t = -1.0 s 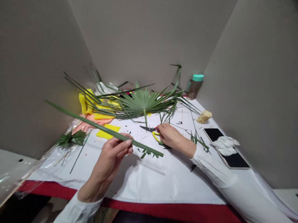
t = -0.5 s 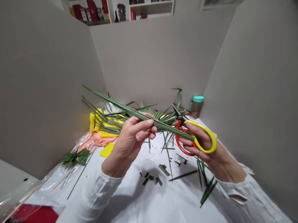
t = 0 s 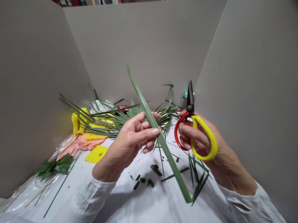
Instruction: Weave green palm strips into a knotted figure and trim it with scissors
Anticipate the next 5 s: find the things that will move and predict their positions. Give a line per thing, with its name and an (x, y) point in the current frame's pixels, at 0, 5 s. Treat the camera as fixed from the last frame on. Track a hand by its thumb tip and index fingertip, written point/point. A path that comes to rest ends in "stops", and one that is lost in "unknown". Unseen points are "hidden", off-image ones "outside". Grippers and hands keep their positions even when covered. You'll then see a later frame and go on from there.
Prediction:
long green palm strip: (157, 131) (140, 125)
left hand: (164, 129)/(160, 119) (143, 127)/(147, 125)

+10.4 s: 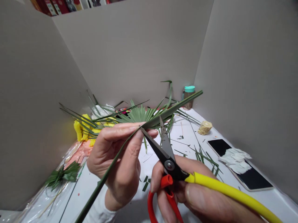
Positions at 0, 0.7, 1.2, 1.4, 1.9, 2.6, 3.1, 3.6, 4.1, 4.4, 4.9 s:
long green palm strip: (135, 132) (132, 133) (135, 132) (136, 130) (136, 132) (144, 132) (135, 129) (124, 129) (110, 129) (147, 150) (155, 148)
scissors with red and yellow handles: (176, 174) (178, 175) (186, 164) (188, 162) (203, 152) (236, 117) (236, 117) (232, 114) (270, 91) (220, 118) (190, 143)
left hand: (142, 131)/(141, 133) (139, 128)/(140, 136) (136, 129)/(137, 136) (135, 127)/(135, 134) (135, 128)/(133, 136) (154, 129)/(153, 138) (131, 131)/(129, 131) unknown
right hand: (181, 192)/(158, 193) (176, 198)/(145, 194) (198, 170)/(161, 171) (198, 171)/(163, 174) (213, 152)/(180, 167) (241, 112)/(218, 124) (243, 110)/(219, 123) (243, 104)/(218, 120) (249, 100)/(243, 94) (207, 129)/(198, 118) (175, 155)/(168, 145)

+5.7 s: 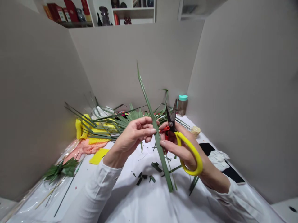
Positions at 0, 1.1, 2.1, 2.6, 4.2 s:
long green palm strip: (156, 130) (162, 127) (147, 114) (150, 117) hidden
scissors with red and yellow handles: (174, 132) (172, 136) (167, 145) (165, 145) outside
left hand: (159, 130)/(156, 124) (165, 133)/(159, 131) (143, 118)/(143, 120) (145, 120)/(144, 121) unknown
right hand: (158, 141)/(161, 131) (160, 140)/(163, 132) (166, 149)/(158, 153) (161, 149)/(155, 152) outside/(278, 101)

